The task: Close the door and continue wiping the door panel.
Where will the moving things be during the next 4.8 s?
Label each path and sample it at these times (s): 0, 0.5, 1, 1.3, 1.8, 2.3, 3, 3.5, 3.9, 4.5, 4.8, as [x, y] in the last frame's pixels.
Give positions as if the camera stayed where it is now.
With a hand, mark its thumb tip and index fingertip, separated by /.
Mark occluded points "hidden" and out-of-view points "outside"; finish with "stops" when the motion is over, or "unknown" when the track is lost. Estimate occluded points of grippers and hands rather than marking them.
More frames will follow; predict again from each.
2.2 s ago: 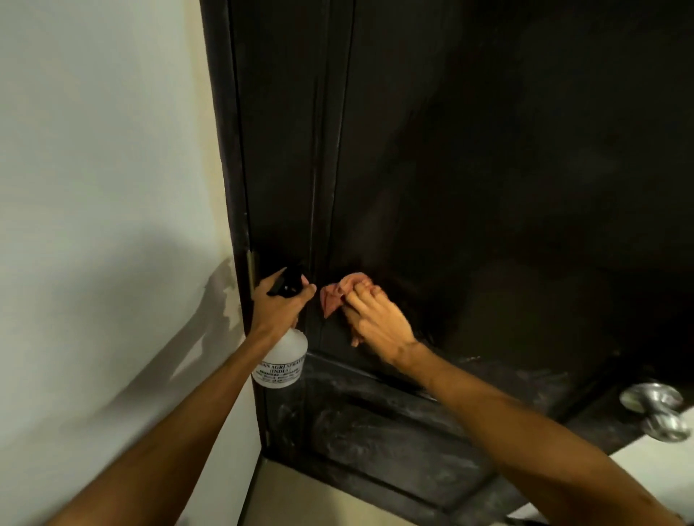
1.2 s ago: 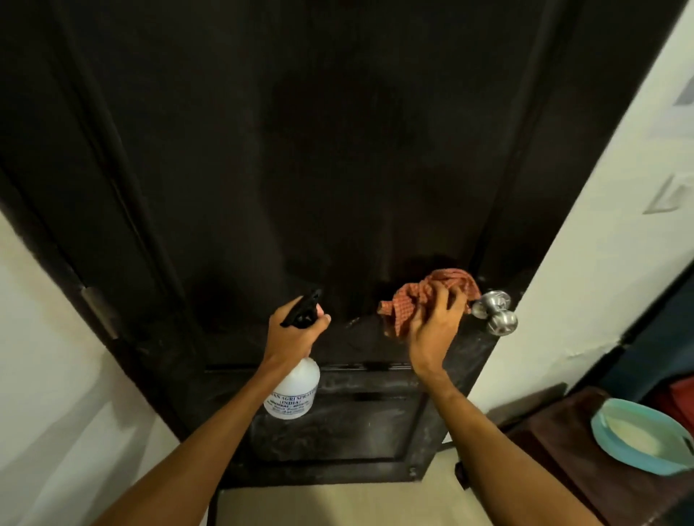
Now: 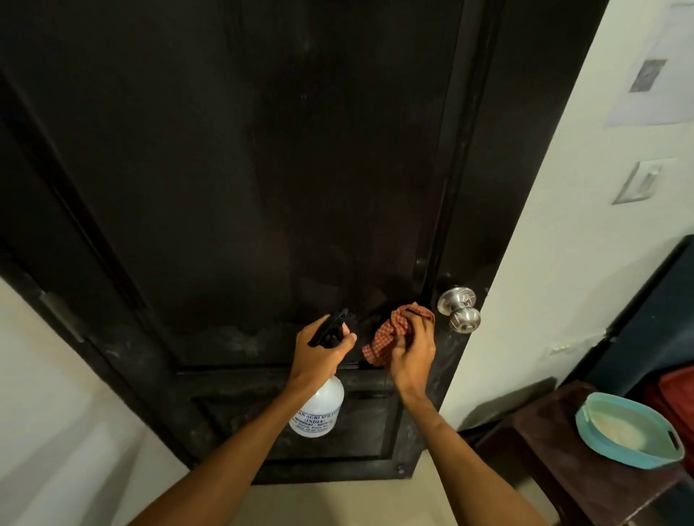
white spray bottle with black trigger: [320, 390] [308, 414] [201, 485] outside [273, 512] [383, 460] [386, 432] [361, 412] [339, 414] [277, 419] [253, 422]
red checked cloth: [395, 331] [376, 345] [294, 378] [264, 412] [359, 396] [439, 374] [435, 354] [422, 349] [394, 347] [340, 333] [300, 351]
left hand: [351, 337]/[346, 339] [332, 350]/[328, 352] [219, 397]/[213, 396] [166, 432]/[158, 435] [290, 429]/[288, 431] [401, 398]/[398, 409] [415, 396]/[403, 399] [387, 372]/[378, 377] [360, 376]/[355, 381] [295, 377]/[291, 382] [270, 379]/[265, 384]
right hand: [403, 339]/[403, 313] [386, 349]/[378, 325] [305, 377]/[293, 356] [276, 397]/[267, 372] [371, 389]/[363, 369] [447, 374]/[451, 356] [430, 367]/[429, 344] [400, 361]/[404, 343] [376, 362]/[373, 343] [322, 342]/[314, 324] [289, 366]/[275, 353]

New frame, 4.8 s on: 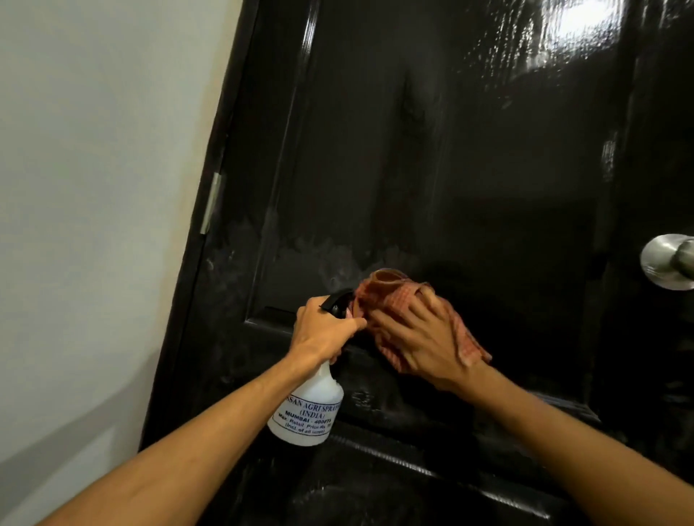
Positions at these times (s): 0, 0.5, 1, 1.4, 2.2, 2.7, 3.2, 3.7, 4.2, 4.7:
white spray bottle with black trigger: [310, 387] [236, 375] [166, 360] [128, 354] [129, 312] [143, 342] [160, 370] [157, 389] [204, 423] [337, 464]
red checked cloth: [408, 312] [367, 248] [275, 259] [230, 252] [232, 188] [273, 199] [270, 290] [287, 349] [374, 367] [509, 411]
left hand: [362, 319]/[352, 327] [286, 306]/[277, 313] [221, 293]/[211, 301] [182, 284]/[178, 287] [181, 248]/[175, 252] [196, 275]/[190, 280] [216, 300]/[208, 307] [217, 318]/[210, 321] [273, 349]/[264, 357] [407, 393]/[394, 402]
right hand: [385, 334]/[374, 306] [347, 269]/[346, 239] [260, 300]/[256, 270] [215, 298]/[210, 270] [213, 219]/[211, 185] [244, 226]/[250, 196] [247, 325]/[241, 304] [267, 374]/[261, 355] [357, 379]/[352, 350] [506, 418]/[501, 384]

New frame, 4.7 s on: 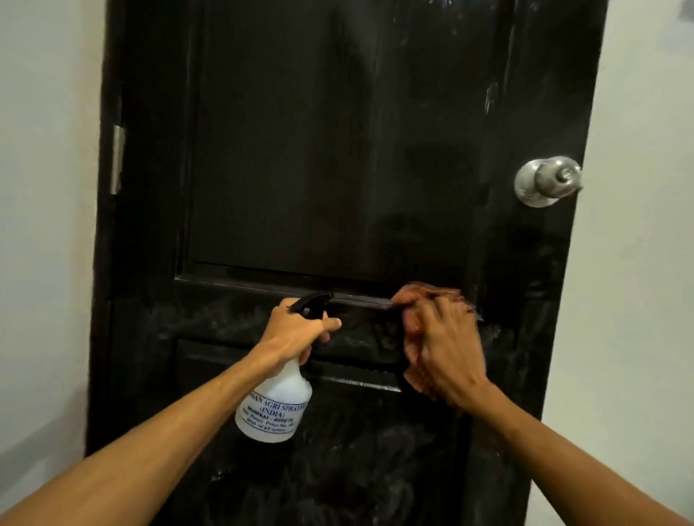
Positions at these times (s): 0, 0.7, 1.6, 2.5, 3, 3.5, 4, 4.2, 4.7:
white spray bottle with black trigger: [279, 385] [314, 376] [412, 369] [438, 344] [384, 362] [281, 391] [178, 378] [134, 372] [93, 372]
red checked cloth: [426, 325] [398, 313] [489, 347] [492, 281] [473, 330] [415, 316] [266, 300] [205, 308] [196, 259]
left hand: [337, 320]/[328, 329] [356, 305]/[346, 311] [461, 302]/[450, 306] [488, 278]/[477, 285] [430, 298]/[420, 304] [321, 323]/[315, 333] [219, 308]/[213, 317] [179, 302]/[171, 306] [134, 299]/[128, 305]
right hand: [424, 331]/[421, 305] [387, 335]/[384, 299] [477, 369]/[476, 332] [476, 303]/[477, 264] [465, 353]/[465, 318] [404, 330]/[409, 303] [259, 324]/[250, 289] [201, 308]/[202, 284] [189, 311]/[190, 266]

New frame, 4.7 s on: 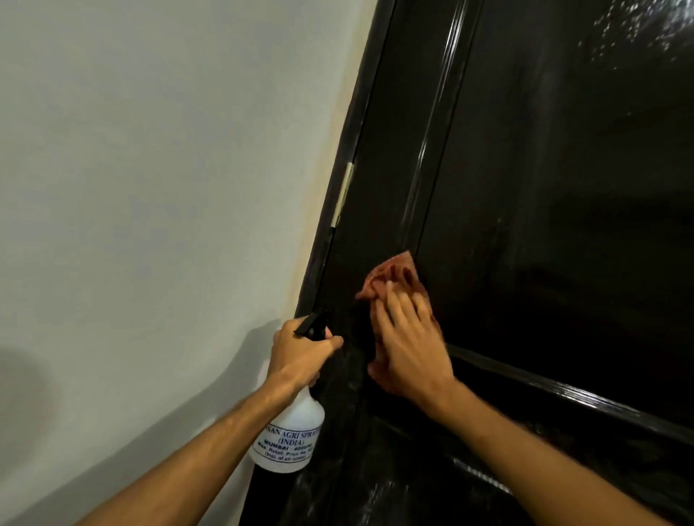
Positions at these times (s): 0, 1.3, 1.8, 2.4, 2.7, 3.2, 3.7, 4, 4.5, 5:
white spray bottle with black trigger: [291, 412] [251, 425] [289, 459] [414, 518] outside outside outside outside outside outside
red checked cloth: [395, 302] [333, 354] [412, 361] [539, 479] outside outside outside [652, 496] outside outside
left hand: [336, 337]/[330, 343] [298, 349]/[294, 353] [340, 375]/[334, 381] [471, 429]/[463, 436] [618, 525]/outside outside outside [599, 498]/[582, 505] [582, 487]/[569, 494] outside
right hand: [380, 361]/[386, 307] [336, 376]/[321, 337] [420, 381]/[397, 339] [567, 517]/[517, 452] outside outside outside [647, 524]/[623, 447] outside/[692, 436] outside

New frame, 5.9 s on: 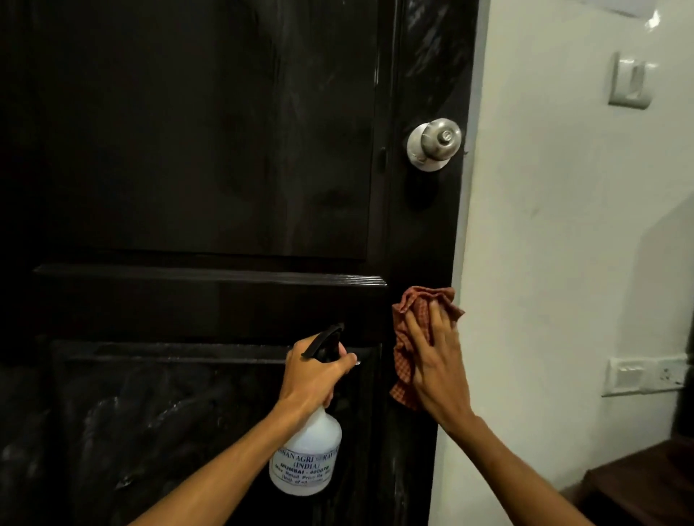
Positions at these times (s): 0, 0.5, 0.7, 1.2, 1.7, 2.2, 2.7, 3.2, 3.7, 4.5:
white spray bottle with black trigger: [309, 431] [252, 491] [219, 488] [128, 512] outside outside outside outside [298, 524] outside
red checked cloth: [421, 336] [352, 396] [339, 376] [252, 401] [128, 371] [21, 405] [17, 442] [274, 399] [403, 413] [389, 396]
left hand: [351, 355]/[343, 362] [297, 408]/[286, 419] [263, 405]/[253, 418] [176, 414]/[163, 430] [55, 406]/[33, 421] outside outside [140, 450]/[125, 460] [341, 440]/[330, 448] [331, 446]/[319, 456]
right hand: [410, 347]/[415, 312] [352, 391]/[348, 359] [340, 376]/[333, 347] [261, 408]/[246, 379] [126, 378]/[113, 352] [34, 446]/outside [34, 477]/[9, 442] [284, 396]/[275, 374] [398, 433]/[395, 392] [368, 442]/[378, 381]

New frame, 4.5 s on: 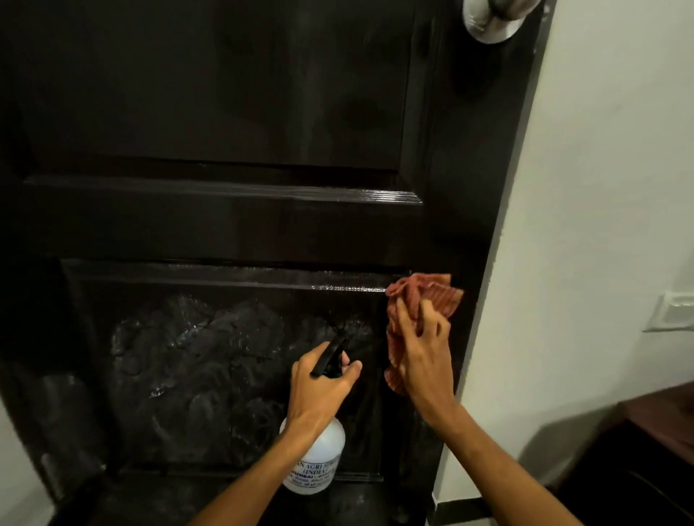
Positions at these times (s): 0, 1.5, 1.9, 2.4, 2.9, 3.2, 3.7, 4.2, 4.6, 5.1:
white spray bottle with black trigger: [316, 434] [134, 451] [73, 465] outside outside outside outside [155, 503] [303, 488] [340, 489]
red checked cloth: [418, 318] [256, 303] [193, 317] [122, 382] [65, 400] [84, 412] [198, 410] [336, 380] [408, 384] [421, 404]
left hand: [357, 363]/[344, 372] [173, 365]/[162, 381] [114, 374]/[102, 393] [42, 396]/[24, 406] outside outside [66, 434]/[50, 444] [207, 410]/[194, 422] [344, 407]/[334, 417] [378, 409]/[371, 419]
right hand: [394, 360]/[407, 303] [244, 340]/[227, 295] [195, 356]/[164, 316] [147, 406]/[93, 395] [66, 420]/[35, 413] [104, 432]/[74, 423] [242, 449]/[205, 421] [349, 383]/[334, 359] [416, 386]/[408, 358] [418, 409]/[410, 379]

